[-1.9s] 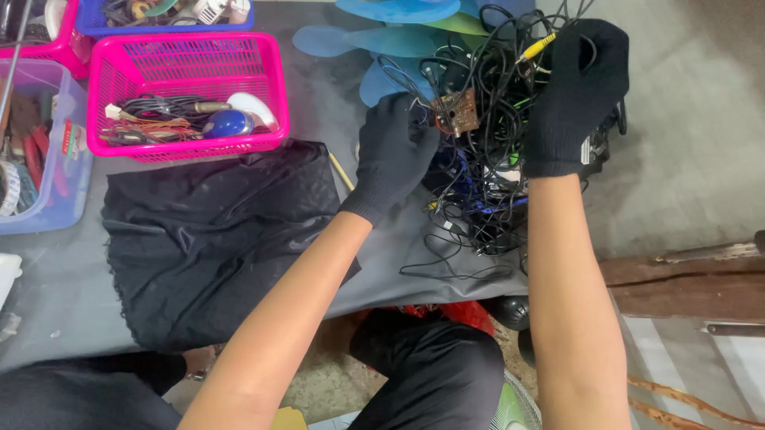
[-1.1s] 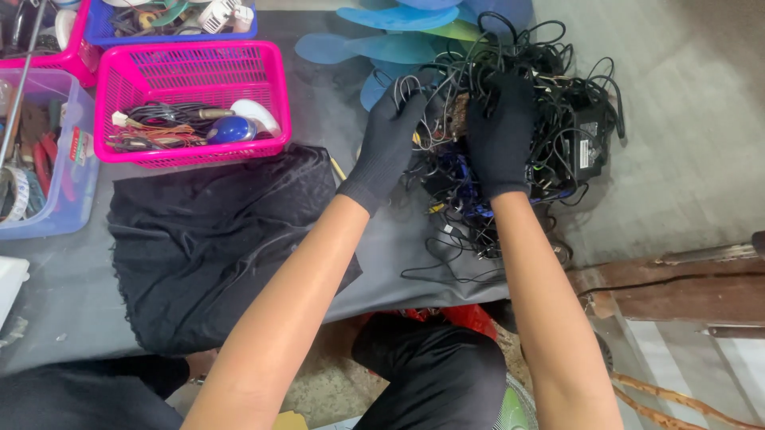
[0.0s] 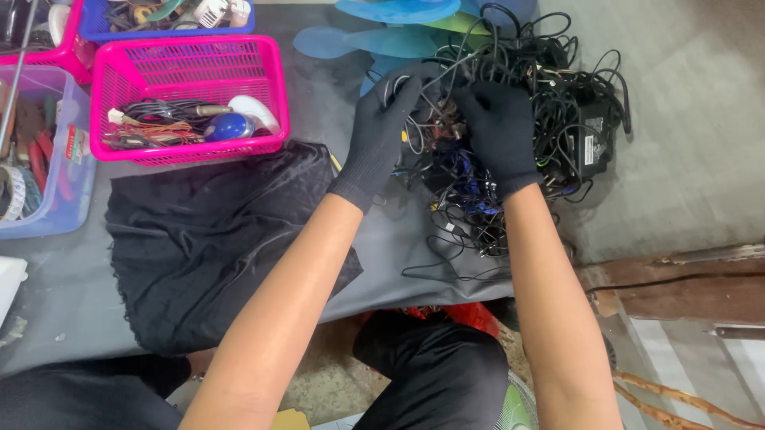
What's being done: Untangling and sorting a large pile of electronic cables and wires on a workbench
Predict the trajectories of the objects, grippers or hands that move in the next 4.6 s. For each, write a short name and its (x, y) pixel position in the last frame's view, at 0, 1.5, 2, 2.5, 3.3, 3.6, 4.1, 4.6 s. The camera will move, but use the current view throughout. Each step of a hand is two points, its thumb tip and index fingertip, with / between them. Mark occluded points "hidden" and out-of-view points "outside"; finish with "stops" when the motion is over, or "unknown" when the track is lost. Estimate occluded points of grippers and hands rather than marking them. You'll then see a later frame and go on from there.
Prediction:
grey cable with yellow RCA plugs: (406, 102) (433, 98) (422, 96) (399, 101) (413, 88) (427, 84) (433, 82) (460, 67)
tangled pile of black cables: (520, 134) (524, 135) (521, 133) (509, 133) (510, 133) (511, 134) (505, 134) (507, 128)
small brown circuit board with wires: (447, 122) (451, 130) (429, 138) (445, 121) stops
left hand: (416, 82)/(432, 77) (434, 119)/(457, 99) (433, 98)/(440, 94) (401, 84)/(419, 95) (435, 92)/(428, 56) (441, 97)/(451, 76) (447, 87)/(461, 74) (471, 63)/(468, 19)
right hand: (456, 89)/(470, 119) (460, 68)/(466, 110) (413, 120)/(430, 107) (519, 45)/(522, 27) (483, 42)/(497, 80) (484, 54)/(495, 82) (558, 17)/(526, 45) (566, 4)/(545, 8)

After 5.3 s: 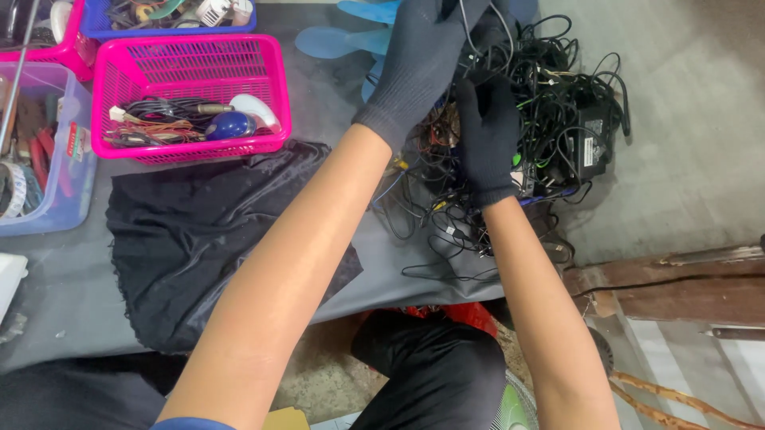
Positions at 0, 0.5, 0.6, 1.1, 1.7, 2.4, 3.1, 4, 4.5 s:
grey cable with yellow RCA plugs: (478, 36) (401, 52) (405, 63) (458, 74) (421, 66) (391, 50) (353, 57) (403, 73) (372, 67)
left hand: outside (405, 1)/(427, 9) (405, 20)/(445, 32) (480, 51)/(486, 48) (435, 3)/(450, 1) outside/(334, 21) outside (425, 30)/(435, 64) (334, 5)/(347, 32)
right hand: (467, 83)/(465, 84) (476, 81)/(479, 87) (489, 66)/(492, 76) (526, 48)/(524, 27) (457, 93)/(455, 100) (460, 104)/(459, 83) (527, 88)/(527, 101) (419, 143)/(424, 125) (419, 123)/(425, 115)

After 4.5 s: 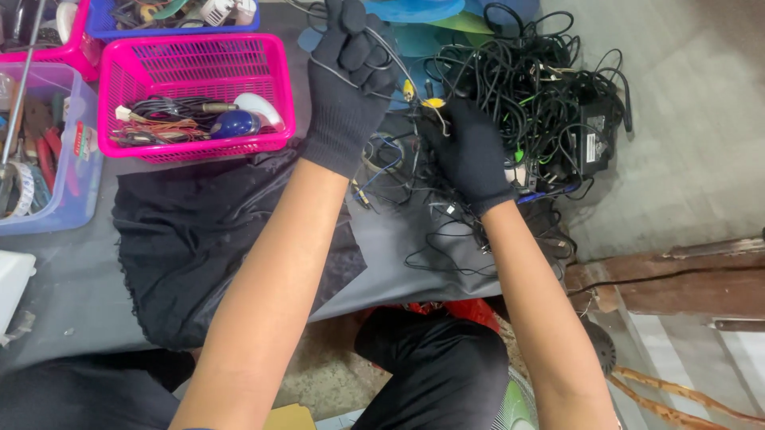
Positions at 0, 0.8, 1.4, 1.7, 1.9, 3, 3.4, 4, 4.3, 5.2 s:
grey cable with yellow RCA plugs: (377, 66) (377, 67) (371, 76) (352, 80) (347, 78) (364, 90) (381, 94) (377, 92) (381, 94) (386, 82)
tangled pile of black cables: (524, 127) (520, 128) (518, 123) (526, 123) (524, 122) (525, 128) (514, 117) (524, 126) (519, 130) (582, 131)
left hand: (339, 4)/(352, 31) (348, 1)/(362, 36) (399, 68)/(395, 105) (375, 65)/(387, 79) (369, 61)/(380, 77) (385, 76)/(393, 93) (399, 94)/(390, 112) (387, 103)/(357, 118) (386, 105)/(362, 118) (401, 70)/(369, 97)
right hand: (422, 121)/(428, 112) (412, 131)/(419, 116) (538, 51)/(533, 28) (400, 163)/(406, 84) (410, 179)/(398, 137) (525, 64)/(534, 54) (498, 34)/(506, 19) (439, 123)/(450, 68) (440, 101)/(456, 91) (411, 87)/(402, 115)

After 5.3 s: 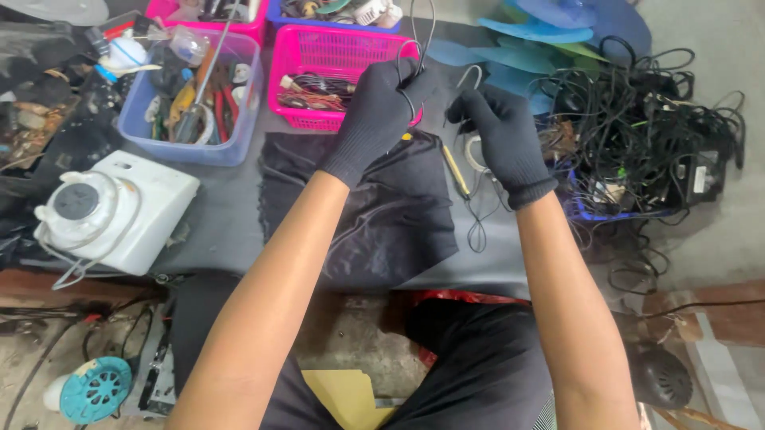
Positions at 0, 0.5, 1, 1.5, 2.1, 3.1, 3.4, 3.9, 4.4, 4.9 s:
grey cable with yellow RCA plugs: (421, 84) (415, 99) (401, 99) (410, 102) (407, 104) (400, 102) (391, 100) (280, 129) (224, 134) (240, 152)
tangled pile of black cables: (639, 141) (639, 141) (639, 141) (566, 131) (549, 142) (546, 140) (547, 137) (530, 126) stops
small brown circuit board with wires: (556, 140) (556, 140) (507, 130) (480, 125) (461, 135) stops
left hand: (433, 70)/(406, 98) (445, 97)/(442, 118) (426, 98)/(403, 116) (430, 109)/(405, 126) (428, 114)/(420, 132) (421, 112)/(393, 129) (416, 103)/(410, 128) (283, 84)/(273, 119) (205, 136)/(208, 125) (230, 156)/(218, 144)
right hand: (466, 94)/(453, 116) (475, 122)/(477, 138) (505, 123)/(515, 126) (474, 155)/(468, 136) (512, 97)/(502, 51) (476, 79)/(515, 96) (453, 58)/(457, 78) (293, 151)/(305, 160) (282, 137)/(285, 144) (288, 131)/(290, 141)

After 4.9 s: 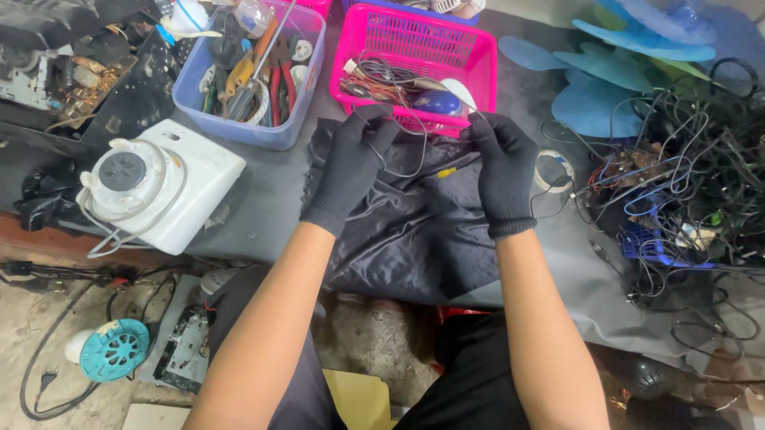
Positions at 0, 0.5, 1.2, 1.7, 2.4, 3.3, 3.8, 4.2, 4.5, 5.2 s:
grey cable with yellow RCA plugs: (412, 125) (435, 118) (441, 114) (407, 121) (401, 112) (391, 110) (372, 107) (382, 104) (381, 103) (360, 80)
black satin cloth: (404, 213) (404, 213) (404, 213) (404, 213) (391, 214) (389, 216) (385, 214) (382, 212) (383, 210) (392, 210)
left hand: (397, 127)/(391, 113) (349, 128)/(347, 123) (349, 106)/(353, 90) (419, 116)/(421, 118) (417, 122)/(417, 120) (409, 114)/(405, 129) (390, 110)/(386, 126) (397, 109)/(398, 119) (395, 105)/(397, 118) (364, 90)/(379, 91)
right hand: (472, 116)/(466, 126) (522, 103)/(516, 109) (503, 107)/(491, 106) (431, 154)/(433, 127) (456, 260)/(454, 248) (358, 192)/(356, 173) (360, 176)/(364, 160) (425, 167)/(442, 163) (407, 169)/(415, 156) (313, 177)/(317, 161)

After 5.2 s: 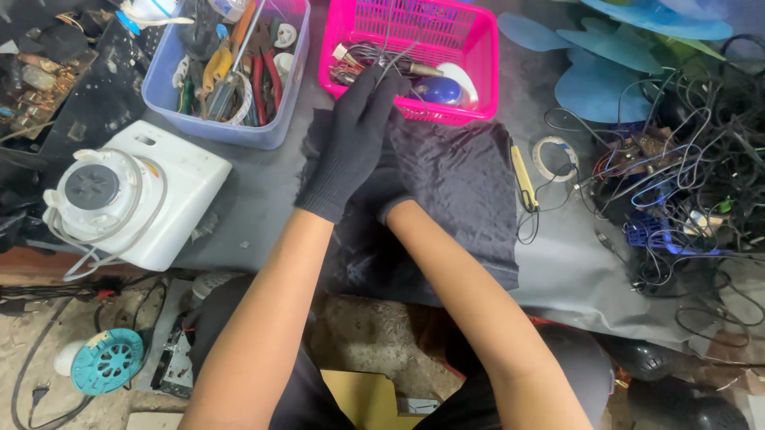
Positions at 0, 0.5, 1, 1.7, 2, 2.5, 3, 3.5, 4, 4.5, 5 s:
grey cable with yellow RCA plugs: (385, 69) (359, 56) (359, 65) (471, 92) (469, 92) (458, 113) (469, 116) (479, 115) (447, 124) (458, 125) (461, 132)
left hand: (391, 80)/(405, 80) (360, 62)/(379, 68) (363, 62)/(387, 69) (463, 111)/(491, 117) (455, 109)/(467, 95) (470, 106)/(487, 93) (401, 79)/(405, 106) (428, 110)/(433, 92) (453, 124)/(466, 114) (453, 116)/(465, 107) (464, 126)/(470, 120)
right hand: (329, 171)/(332, 154) (313, 165)/(317, 152) (344, 167)/(348, 157) (479, 127)/(466, 129) (504, 121)/(501, 113) (454, 136)/(453, 144) (557, 106)/(541, 113) (543, 104)/(531, 105) (570, 112)/(558, 88) (480, 119)/(480, 123) (496, 104)/(481, 111)

